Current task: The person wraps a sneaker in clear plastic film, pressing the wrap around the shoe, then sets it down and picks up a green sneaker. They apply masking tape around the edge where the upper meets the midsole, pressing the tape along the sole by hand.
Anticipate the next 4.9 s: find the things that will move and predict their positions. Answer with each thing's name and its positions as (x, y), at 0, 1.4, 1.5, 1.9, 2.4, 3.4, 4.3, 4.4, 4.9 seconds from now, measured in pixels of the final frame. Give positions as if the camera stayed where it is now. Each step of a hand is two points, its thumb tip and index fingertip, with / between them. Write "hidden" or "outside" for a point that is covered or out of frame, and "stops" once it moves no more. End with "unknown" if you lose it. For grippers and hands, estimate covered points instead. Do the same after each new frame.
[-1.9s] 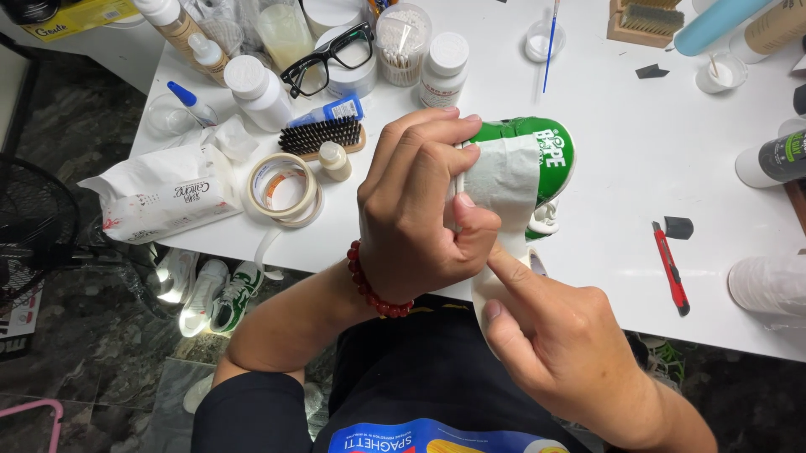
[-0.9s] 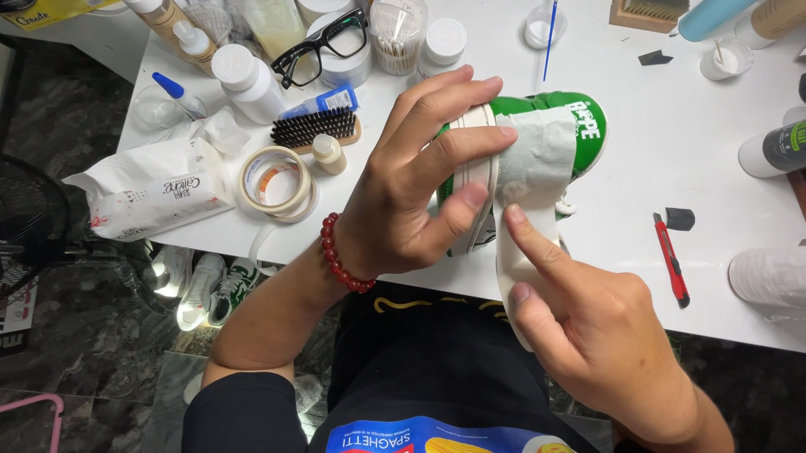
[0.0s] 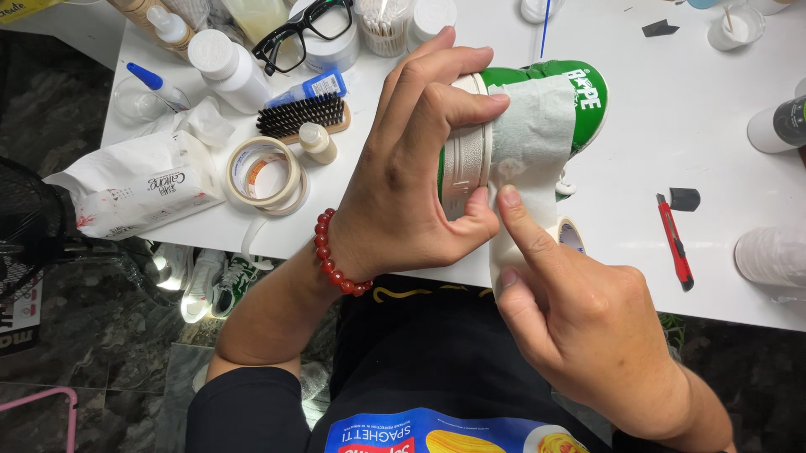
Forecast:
green and white sneaker: (516, 138) (485, 124) (486, 125) (494, 128) (495, 128) (494, 125) (499, 131) stops
wide masking tape roll: (535, 258) (497, 263) (506, 264) (515, 258) (523, 244) (524, 242) (515, 252) (517, 250) (518, 242)
left hand: (478, 186)/(488, 107) (462, 122)/(449, 75) (461, 126)/(452, 73) (457, 146)/(466, 79) (455, 138)/(464, 77) (462, 144)/(465, 74) (458, 142)/(465, 75) (461, 144)/(465, 72) (463, 170)/(465, 67)
right hand: (506, 279)/(504, 187) (500, 248)/(509, 181) (502, 246)/(504, 181) (500, 247)/(498, 188) (493, 235)/(488, 184) (486, 233)/(485, 185) (487, 248)/(485, 191) (487, 248)/(484, 191) (481, 237)/(480, 186)

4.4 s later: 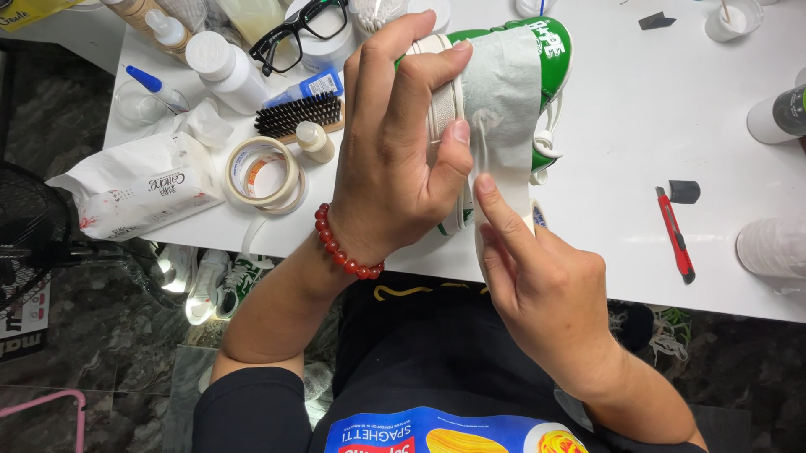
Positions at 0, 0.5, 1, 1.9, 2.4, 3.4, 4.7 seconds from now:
green and white sneaker: (494, 116) (492, 115) (490, 101) (492, 103) (492, 102) (486, 86) (478, 83)
wide masking tape roll: (514, 237) (515, 228) (513, 233) (523, 220) (528, 219) (520, 203) (511, 232)
left hand: (456, 129)/(458, 55) (459, 155)/(458, 49) (451, 116)/(456, 51) (463, 154)/(451, 53) (476, 156)/(458, 47) (465, 137)/(445, 25) (475, 107)/outside
right hand: (485, 236)/(480, 176) (479, 224)/(477, 172) (487, 229)/(483, 172) (484, 218)/(479, 165) (484, 216)/(480, 162) (484, 202)/(479, 145) (496, 205)/(503, 142)

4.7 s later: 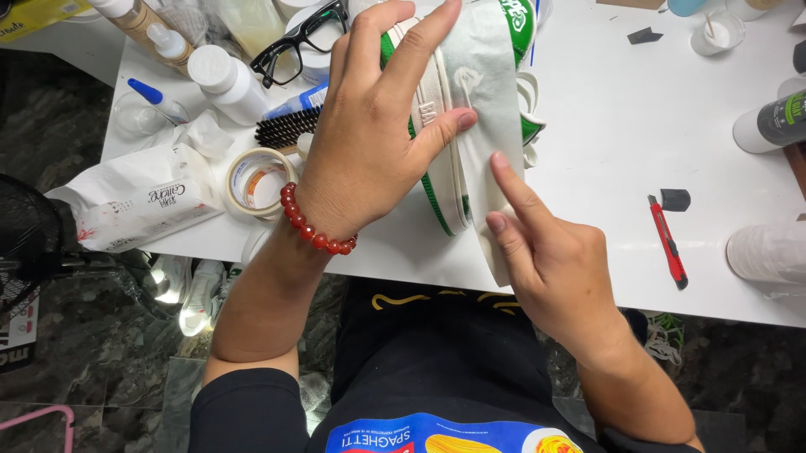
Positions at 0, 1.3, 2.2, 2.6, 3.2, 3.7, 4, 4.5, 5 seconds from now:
green and white sneaker: (474, 98) (467, 93) (463, 87) (468, 83) (474, 82) (472, 85) (473, 89) (467, 92) (475, 94)
wide masking tape roll: (506, 242) (500, 222) (505, 203) (504, 206) (504, 219) (506, 205) (511, 203) (515, 197) (515, 194)
left hand: (471, 121)/(446, 18) (454, 134)/(440, 15) (450, 119)/(435, 2) (467, 113)/outside (461, 135)/outside (460, 123)/outside (454, 120)/(450, 22) (436, 121)/(438, 33) (454, 143)/(450, 37)
right hand: (492, 215)/(498, 154) (478, 206)/(479, 147) (473, 200)/(465, 145) (473, 201)/(468, 147) (478, 200)/(475, 142) (479, 198)/(474, 144) (475, 198)/(471, 147) (460, 210)/(461, 166) (464, 209)/(467, 154)

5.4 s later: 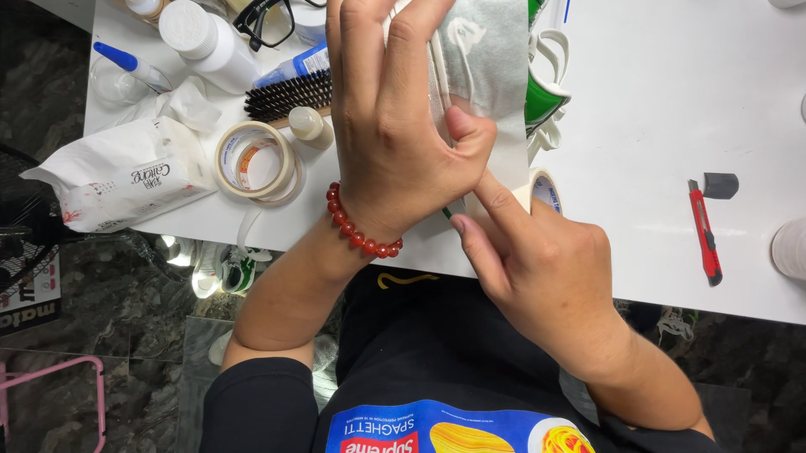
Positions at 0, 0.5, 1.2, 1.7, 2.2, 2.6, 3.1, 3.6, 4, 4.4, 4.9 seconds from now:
green and white sneaker: (486, 73) (484, 77) (485, 76) (496, 72) (482, 58) (451, 50) (445, 31) (512, 97) (513, 110) (489, 129) (455, 143)
wide masking tape roll: (531, 201) (524, 212) (514, 241) (519, 244) (517, 252) (534, 268) (527, 244) (531, 279) (531, 279) (531, 279) (501, 290)
left hand: (436, 103)/(443, 3) (441, 129)/(452, 18) (452, 112)/(446, 4) (460, 106)/outside (468, 40)/outside (451, 28)/outside (426, 30)/outside (513, 142)/(418, 34) (523, 159)/(417, 42) (503, 156)/(397, 57) (478, 176)/(352, 77)
right hand: (459, 223)/(465, 164) (452, 243)/(470, 178) (493, 228)/(502, 160) (508, 212)/(524, 148) (497, 236)/(520, 168) (520, 240)/(545, 183) (524, 219)/(526, 211) (547, 233)/(603, 159) (531, 188)/(622, 138) (504, 186)/(603, 136) (488, 186)/(576, 126)

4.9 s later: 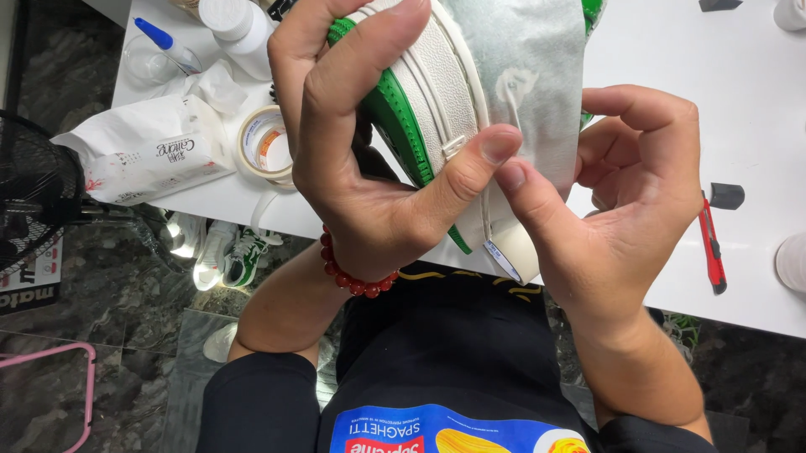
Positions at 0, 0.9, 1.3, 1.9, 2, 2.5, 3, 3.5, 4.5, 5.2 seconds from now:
green and white sneaker: (485, 101) (467, 117) (467, 128) (469, 126) (469, 129) (478, 148) (471, 131) (458, 132) (462, 132) (483, 143)
wide masking tape roll: (514, 250) (513, 296) (522, 324) (513, 307) (509, 301) (529, 281) (548, 262) (540, 275) (552, 264) (550, 274)
left hand: (500, 140)/(405, 31) (467, 141)/(343, 7) (451, 144)/(347, 44) (460, 143)/(352, 26) (461, 148)/(346, 24) (479, 188)/(366, 83) (476, 183)/(362, 95) (426, 145)/(323, 68) (437, 140)/(353, 49) (481, 187)/(368, 66)
right hand: (506, 159)/(588, 107) (490, 208)/(637, 112) (482, 220)/(632, 129) (495, 217)/(627, 121) (494, 221)/(632, 125) (499, 216)/(709, 145) (482, 229)/(693, 161) (477, 249)/(672, 164) (485, 236)/(663, 145) (491, 219)/(660, 143)

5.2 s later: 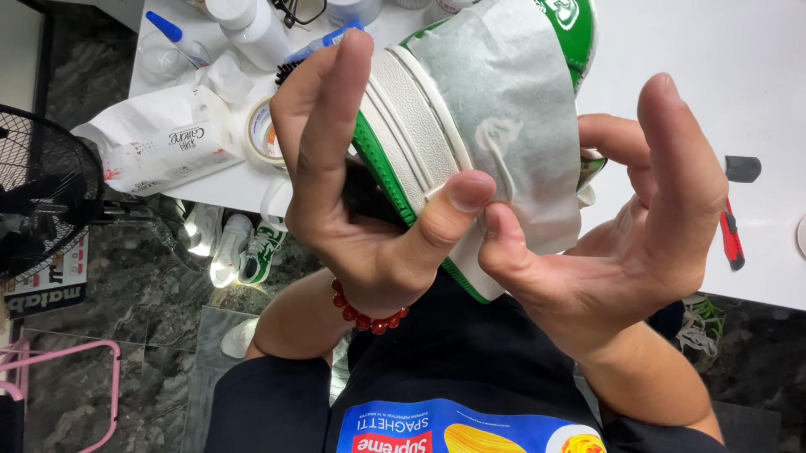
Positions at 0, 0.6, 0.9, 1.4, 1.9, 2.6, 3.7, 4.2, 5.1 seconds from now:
green and white sneaker: (472, 136) (444, 127) (436, 131) (438, 129) (436, 133) (445, 126) (458, 126) (426, 107) (472, 109)
wide masking tape roll: (546, 268) (545, 279) (553, 288) (549, 274) (542, 290) (549, 273) hidden (528, 276) (531, 275)
left hand: (473, 181)/(353, 62) (405, 132)/(295, 56) (382, 98)/(308, 40) (388, 105)/(305, 45) (390, 100)/(315, 49) (405, 119)/(294, 39) (460, 163)/(334, 80) (378, 70)/(291, 16) (449, 58)/(386, 6)
right hand: (489, 215)/(655, 131) (479, 250)/(635, 173) (497, 263)/(630, 185) (501, 251)/(542, 214) (502, 254)/(532, 222) (492, 244)/(509, 214) (479, 182)/(597, 151) (497, 226)/(506, 211) (499, 216)/(491, 206)

